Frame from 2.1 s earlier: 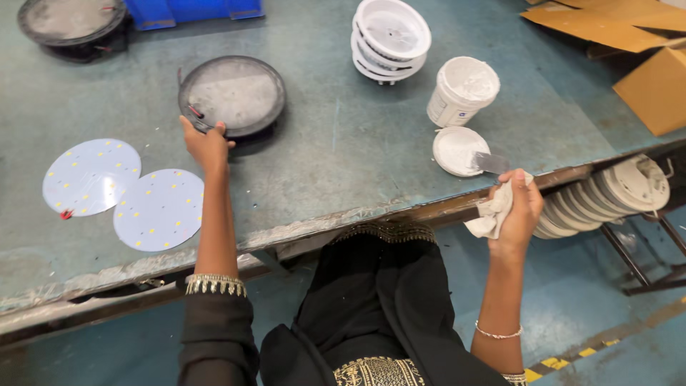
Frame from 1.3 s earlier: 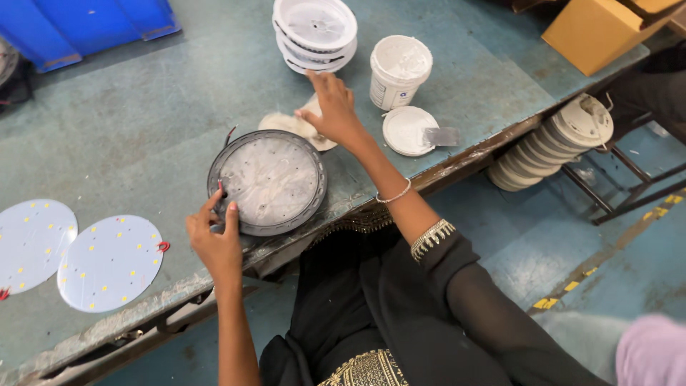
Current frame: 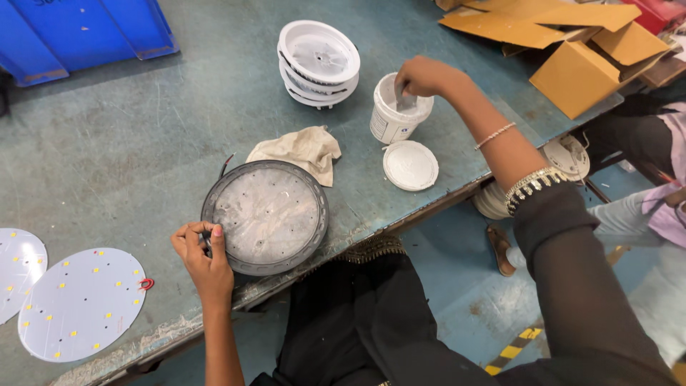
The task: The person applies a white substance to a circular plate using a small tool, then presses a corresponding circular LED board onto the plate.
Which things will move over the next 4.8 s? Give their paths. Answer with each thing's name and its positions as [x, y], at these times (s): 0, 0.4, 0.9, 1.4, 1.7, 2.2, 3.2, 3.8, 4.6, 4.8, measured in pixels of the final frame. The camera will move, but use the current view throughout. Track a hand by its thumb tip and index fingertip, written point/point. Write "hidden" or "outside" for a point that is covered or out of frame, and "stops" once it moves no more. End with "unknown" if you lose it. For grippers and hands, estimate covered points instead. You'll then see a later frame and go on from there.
small flat metal scraper: [405, 99] [405, 103] [405, 83] [415, 82] [373, 91] [255, 207] [264, 172] [240, 177] [239, 231] [258, 246]
right hand: [408, 93]/[397, 95] [402, 104]/[398, 97] [405, 74]/[408, 73] [423, 80]/[415, 74] [389, 87]/[377, 78] [297, 220]/[266, 209] [276, 172]/[291, 172] [256, 181]/[262, 175] [271, 216]/[245, 223] [290, 227]/[262, 236]

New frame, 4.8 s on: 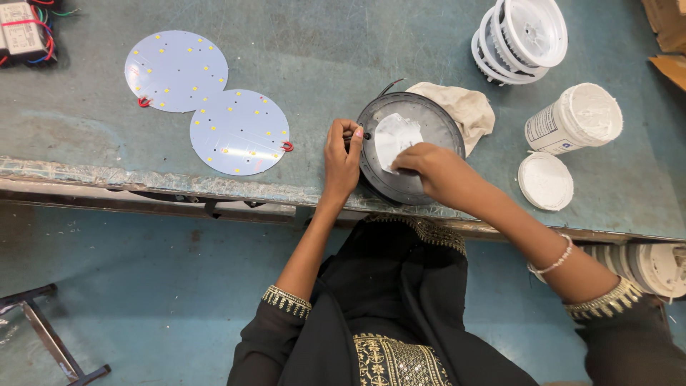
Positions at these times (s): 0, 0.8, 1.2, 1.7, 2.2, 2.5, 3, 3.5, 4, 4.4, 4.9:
small flat metal scraper: [403, 169] [446, 179] [436, 128] [429, 164] [421, 175] [421, 131] [432, 149] [411, 156] [384, 132] [385, 126] [420, 156]
right hand: [423, 172]/[396, 165] [464, 181]/[429, 179] [449, 134]/[427, 125] [443, 170]/[430, 158] [423, 186]/[420, 176] [422, 138]/[411, 130] [437, 156]/[422, 143] [424, 162]/[410, 149] [384, 143]/[382, 134] [394, 136]/[381, 121] [423, 163]/[400, 151]

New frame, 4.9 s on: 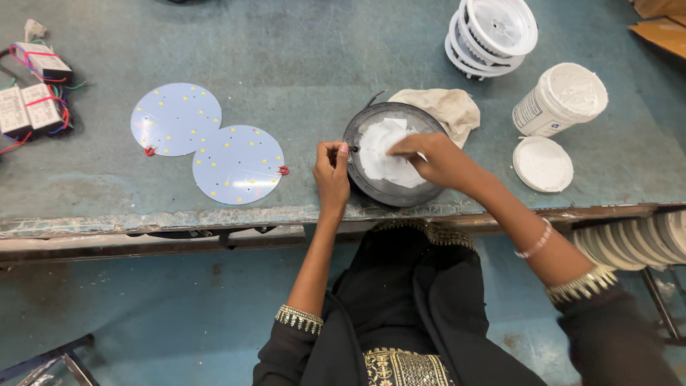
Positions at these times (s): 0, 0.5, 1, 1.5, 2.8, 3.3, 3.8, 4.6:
small flat metal scraper: [407, 154] [436, 177] [426, 178] [423, 127] [411, 156] [387, 122] [382, 121] [402, 164]
right hand: [412, 161]/[387, 153] [440, 175]/[413, 175] [434, 179]/[415, 180] [426, 128]/[411, 122] [422, 162]/[406, 154] [398, 127]/[384, 119] [392, 129]/[378, 119] [415, 175]/[405, 163]

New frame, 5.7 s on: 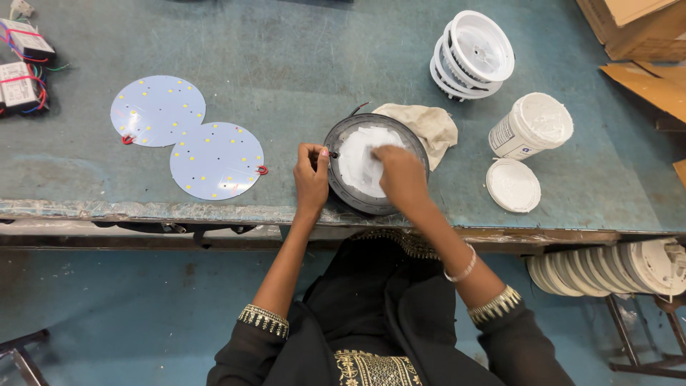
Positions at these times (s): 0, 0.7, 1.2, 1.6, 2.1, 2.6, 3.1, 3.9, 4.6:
small flat metal scraper: [375, 154] [367, 200] [375, 183] [408, 153] [422, 149] [410, 124] [537, 106] [529, 121] [588, 94]
round LED board with red wire: [217, 161] [217, 161] [217, 161] [212, 155] [216, 149] [348, 171] [379, 160] [419, 160] [499, 161]
left hand: [324, 149]/[322, 153] [323, 149]/[322, 153] [318, 150]/[309, 145] [265, 140]/[183, 122] [244, 121]/[176, 112] [280, 157]/[332, 138] [310, 152]/[352, 133] [359, 145]/[389, 137] [447, 140]/[486, 139]
right hand: [389, 163]/[374, 153] [391, 206]/[368, 190] [383, 193]/[378, 179] [407, 154]/[408, 148] [421, 151]/[418, 152] [421, 137]/[414, 125] [547, 114]/[547, 106] [532, 123]/[523, 114] [596, 93]/[589, 87]

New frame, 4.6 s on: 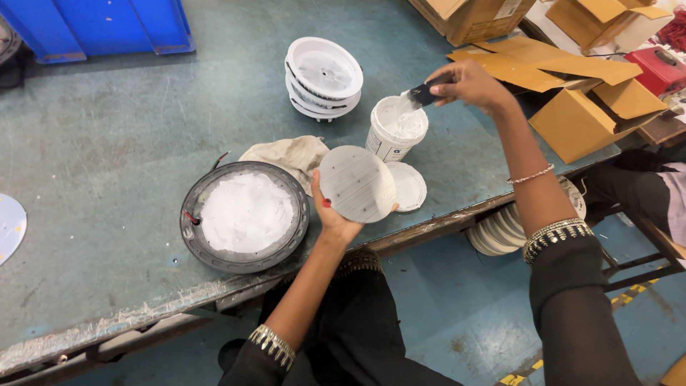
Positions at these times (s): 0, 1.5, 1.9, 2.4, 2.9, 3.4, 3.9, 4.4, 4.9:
small flat metal scraper: [428, 92] [417, 119] [403, 116] [397, 105] [401, 109] [400, 105] [404, 99] [400, 112] [408, 97]
round LED board with red wire: [357, 184] [359, 196] [354, 199] [352, 197] [350, 196] [350, 197] [348, 199] [336, 199] [333, 199]
left hand: [313, 173]/[353, 159] [326, 187]/[358, 172] [317, 189]/[349, 171] [316, 188]/[346, 169] [309, 188]/[339, 167] [309, 188]/[340, 167] [308, 190]/[340, 169] [293, 189]/[325, 165] [289, 191]/[324, 166]
right hand: [432, 90]/[427, 86] [428, 121]/[419, 112] [403, 121]/[398, 114] [392, 105]/[399, 89] [397, 106]/[399, 89] [400, 98]/[411, 90] [407, 96]/[403, 83] [400, 108]/[402, 95] [410, 94]/[420, 83]

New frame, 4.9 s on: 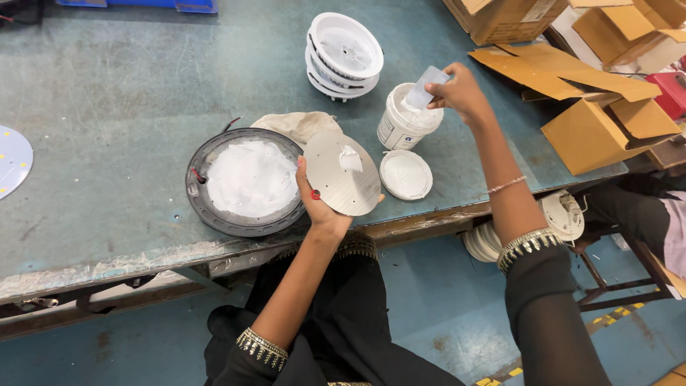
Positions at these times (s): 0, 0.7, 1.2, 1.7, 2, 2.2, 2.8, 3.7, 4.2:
small flat metal scraper: [426, 88] [361, 171] [345, 210] [394, 183] [380, 216] [406, 193] [385, 211] [389, 233] [383, 239]
round LED board with red wire: [342, 174] [346, 180] [341, 188] [358, 200] [358, 204] [361, 206] [360, 208] [368, 222] [371, 230]
left hand: [299, 161]/[336, 142] [302, 172]/[336, 156] [304, 180]/[335, 167] [330, 195]/[361, 188] [335, 198]/[362, 196] [337, 205]/[358, 191] [335, 202]/[362, 194] [335, 191]/[375, 193] [339, 188]/[383, 199]
right hand: [428, 85]/[439, 75] [362, 188]/[362, 166] [371, 226]/[356, 208] [387, 187]/[386, 169] [380, 215]/[375, 199] [396, 194]/[392, 179] [383, 215]/[378, 198] [391, 236]/[379, 217] [385, 239]/[372, 224]

